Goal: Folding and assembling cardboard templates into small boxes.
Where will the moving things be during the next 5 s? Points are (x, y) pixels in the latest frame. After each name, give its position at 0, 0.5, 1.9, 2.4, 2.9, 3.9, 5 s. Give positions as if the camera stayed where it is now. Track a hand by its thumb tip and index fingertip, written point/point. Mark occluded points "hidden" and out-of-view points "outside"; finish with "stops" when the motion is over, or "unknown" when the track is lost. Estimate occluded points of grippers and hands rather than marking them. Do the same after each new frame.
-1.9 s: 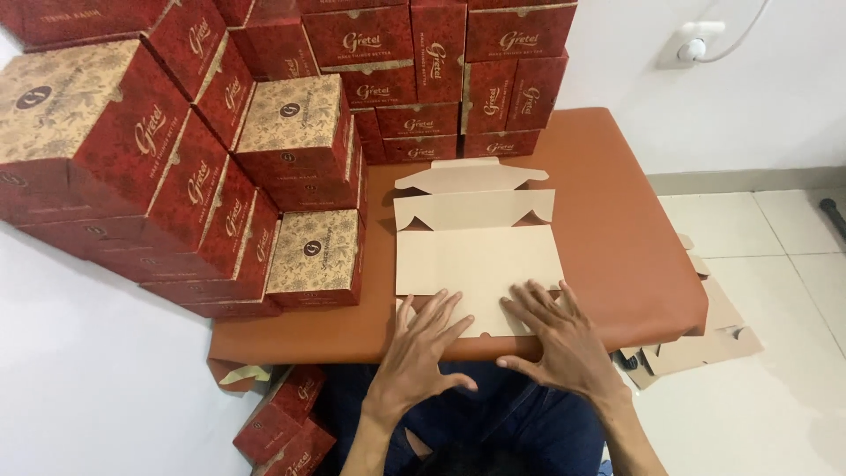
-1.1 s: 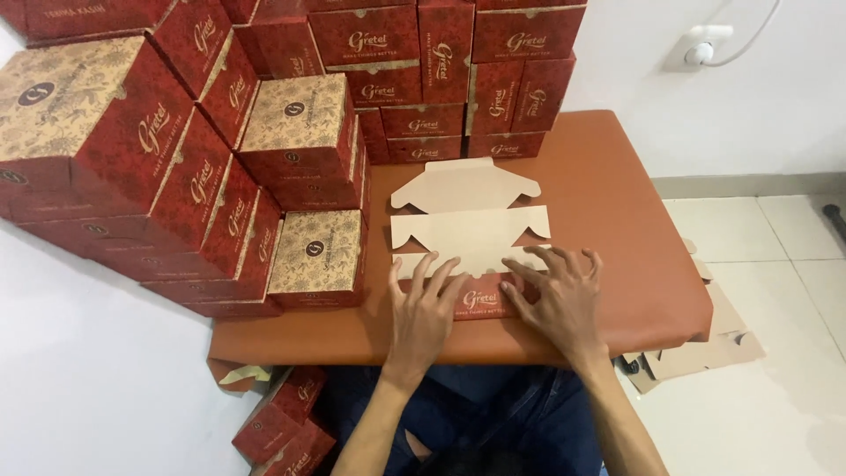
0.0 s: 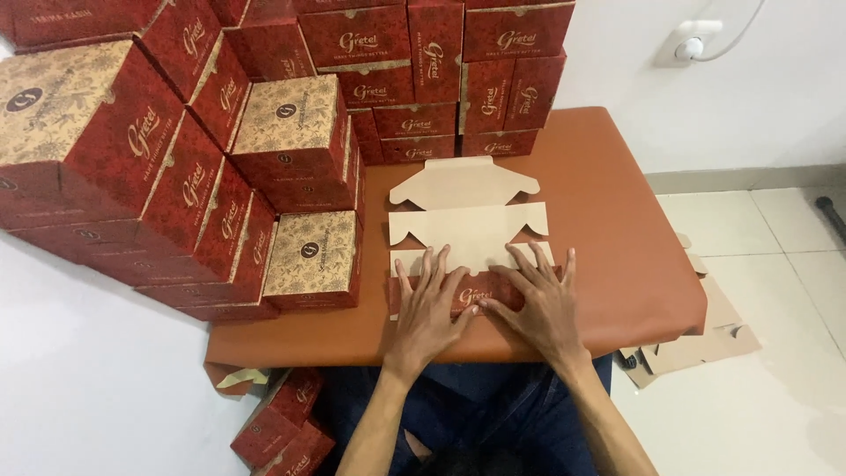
red and tan cardboard box template: (469, 246) (470, 266) (462, 268) (468, 266) (467, 266) (483, 268) (496, 262)
left hand: (474, 308)/(468, 272) (477, 341)/(471, 311) (401, 289)/(396, 263) (445, 296)/(461, 277) (459, 305)/(460, 279) (433, 289)/(454, 271) (396, 324)/(407, 315)
right hand: (481, 303)/(491, 269) (520, 340)/(524, 333) (486, 298)/(473, 277) (487, 298)/(476, 275) (486, 299)/(476, 275) (558, 263)/(553, 238) (475, 288)/(471, 265)

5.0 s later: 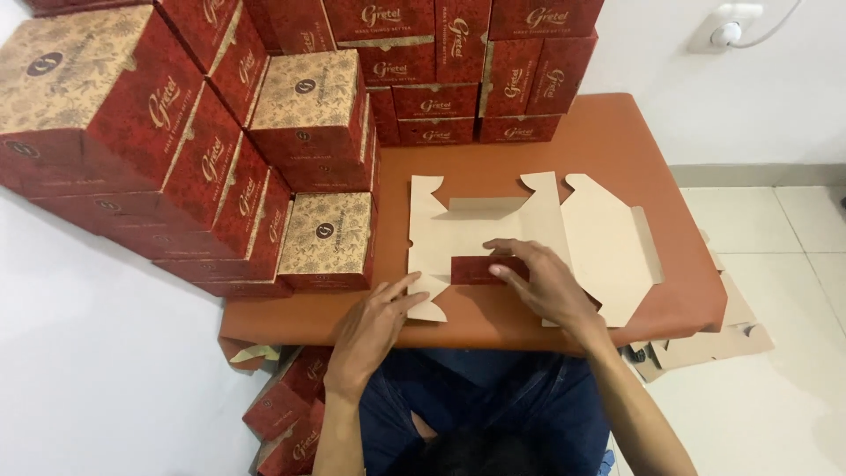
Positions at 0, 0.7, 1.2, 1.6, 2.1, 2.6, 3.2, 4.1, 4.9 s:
red and tan cardboard box template: (516, 247) (523, 251) (519, 249) (525, 246) (531, 247) (527, 242) (497, 231) (489, 228) (513, 244)
left hand: (412, 303)/(423, 295) (464, 268)/(467, 260) (464, 268)/(469, 263) (478, 272)/(468, 267) (483, 283)/(482, 268) (473, 275)/(471, 263) (471, 277)/(471, 259) (469, 282)/(476, 267) (461, 270)/(483, 259)
right hand: (492, 273)/(489, 249) (488, 271)/(485, 266) (488, 272)/(487, 269) (501, 284)/(493, 259) (580, 346)/(570, 303) (573, 315)/(560, 301) (501, 262)/(495, 261) (500, 273)/(509, 261) (578, 242)/(575, 211)

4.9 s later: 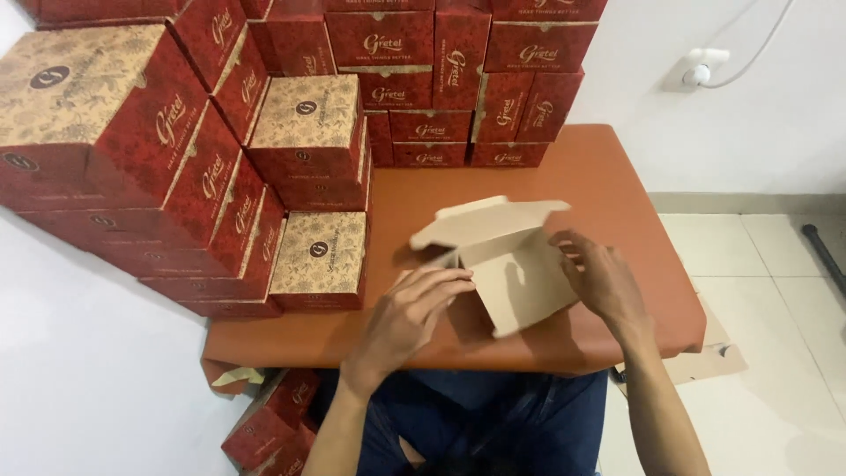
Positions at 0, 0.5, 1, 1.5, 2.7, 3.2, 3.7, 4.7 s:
red and tan cardboard box template: (502, 267) (465, 260) (457, 234) (460, 229) (459, 227) (459, 226) (461, 223) (478, 254)
left hand: (454, 293)/(475, 282) (480, 313)/(479, 312) (477, 269)/(480, 262) (486, 273)/(487, 249) (458, 254)/(457, 248) (465, 258)/(465, 250) (470, 262)/(470, 259) (421, 260)/(445, 254)
right hand: (563, 264)/(559, 235) (497, 218)/(487, 209) (541, 287)/(535, 287) (503, 266)/(511, 258) (491, 271)/(500, 253) (490, 268)/(493, 252) (484, 270)/(497, 258) (526, 261)/(530, 259)

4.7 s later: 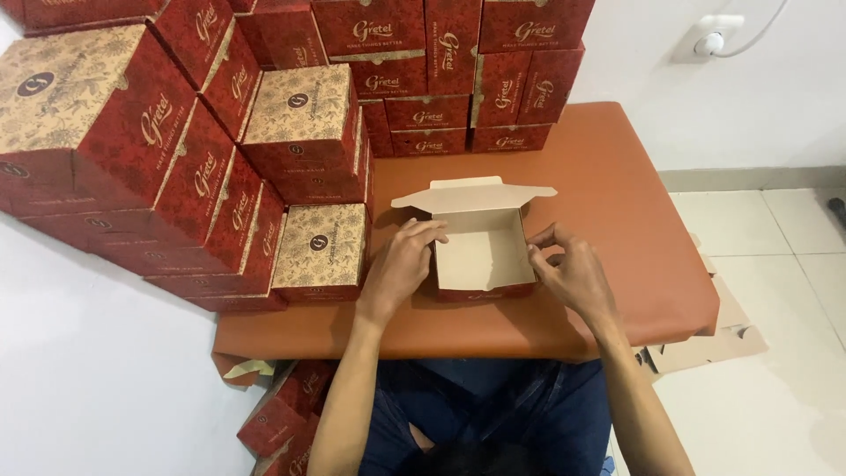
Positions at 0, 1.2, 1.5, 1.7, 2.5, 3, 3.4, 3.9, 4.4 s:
red and tan cardboard box template: (480, 245) (477, 236) (479, 251) (483, 264) (488, 257) (490, 266) (487, 268) (474, 269) (472, 265)
left hand: (422, 252)/(446, 246) (409, 212)/(394, 165) (420, 246)/(417, 224) (429, 269)/(425, 210) (429, 256)/(429, 211) (432, 273)/(433, 231) (431, 283)/(431, 239) (443, 298)/(440, 255) (442, 291)/(445, 260)
right hand: (529, 250)/(533, 248) (555, 210)/(560, 182) (534, 245)/(545, 200) (533, 255)/(545, 204) (555, 237)/(550, 204) (536, 271)/(543, 232) (534, 275)/(537, 239) (525, 291)/(513, 259) (511, 290)/(505, 261)

